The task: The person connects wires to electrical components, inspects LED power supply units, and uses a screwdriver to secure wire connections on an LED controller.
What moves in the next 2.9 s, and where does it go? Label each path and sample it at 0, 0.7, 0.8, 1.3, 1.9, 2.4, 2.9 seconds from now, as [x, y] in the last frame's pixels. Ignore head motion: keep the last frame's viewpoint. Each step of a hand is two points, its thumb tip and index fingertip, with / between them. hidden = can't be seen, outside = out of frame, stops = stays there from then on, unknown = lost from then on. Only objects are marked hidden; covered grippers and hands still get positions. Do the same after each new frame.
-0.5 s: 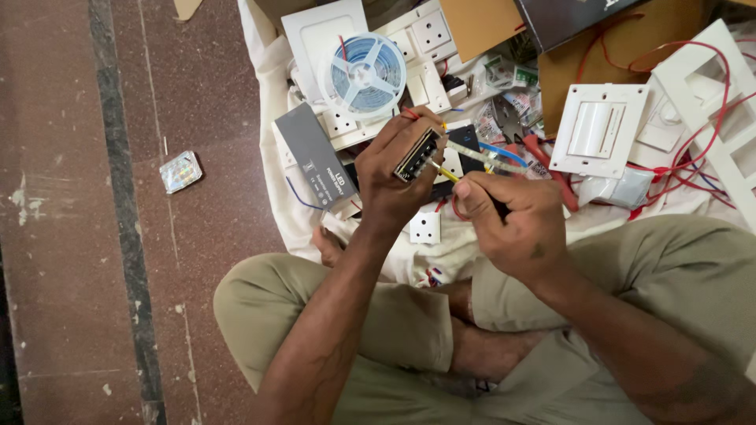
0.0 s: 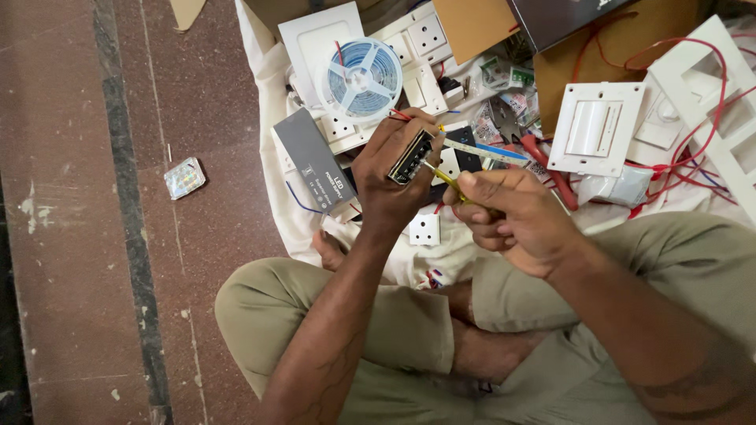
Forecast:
right hand: [473, 175]/[454, 202] [468, 175]/[454, 186] [473, 179]/[455, 195] [452, 192]/[462, 173] [458, 172]/[462, 169] [453, 177]/[466, 159] [453, 178]/[466, 162]

